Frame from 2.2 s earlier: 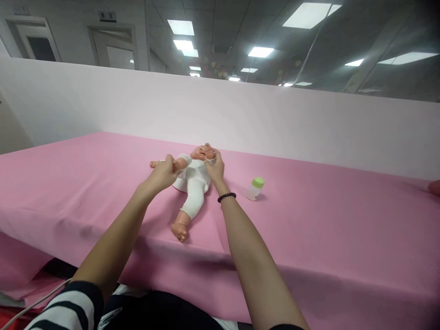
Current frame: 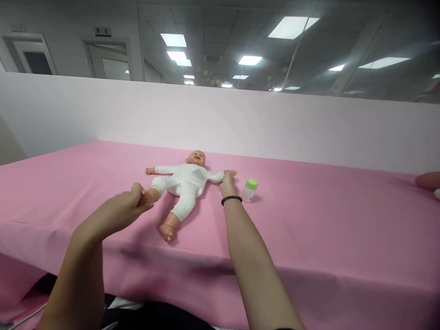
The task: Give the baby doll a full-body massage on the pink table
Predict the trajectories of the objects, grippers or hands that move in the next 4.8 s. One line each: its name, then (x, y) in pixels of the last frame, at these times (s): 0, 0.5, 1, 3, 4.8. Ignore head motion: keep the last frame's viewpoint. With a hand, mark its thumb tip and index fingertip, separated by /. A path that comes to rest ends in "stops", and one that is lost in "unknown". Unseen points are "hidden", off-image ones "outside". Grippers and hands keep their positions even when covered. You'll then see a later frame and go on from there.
left hand: (149, 198)/(141, 196) (184, 175)/(181, 171) (153, 191)/(145, 188) unknown
right hand: (223, 169)/(226, 167) (195, 172)/(195, 160) (225, 168)/(230, 166) (168, 233)/(169, 214) (192, 190)/(176, 177)

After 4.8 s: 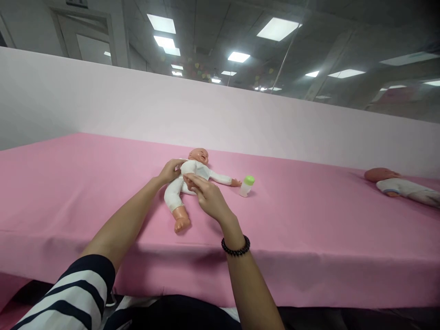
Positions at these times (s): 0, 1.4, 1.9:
left hand: (183, 171)/(186, 167) (181, 168)/(182, 161) (163, 161)/(159, 159)
right hand: (199, 189)/(183, 176) (196, 195)/(182, 185) (213, 229)/(195, 224)

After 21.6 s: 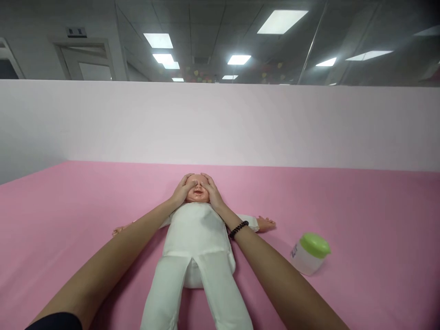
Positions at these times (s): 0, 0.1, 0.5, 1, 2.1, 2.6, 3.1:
left hand: (196, 181)/(195, 176) (193, 181)/(194, 177) (195, 181)/(195, 177) (198, 182)/(195, 177) (195, 182)/(194, 176) (197, 184)/(194, 176) (197, 198)/(193, 174)
right hand: (201, 183)/(200, 175) (203, 182)/(200, 175) (204, 182)/(201, 175) (202, 183)/(201, 174) (203, 182)/(201, 174) (199, 186)/(201, 173) (198, 199)/(202, 172)

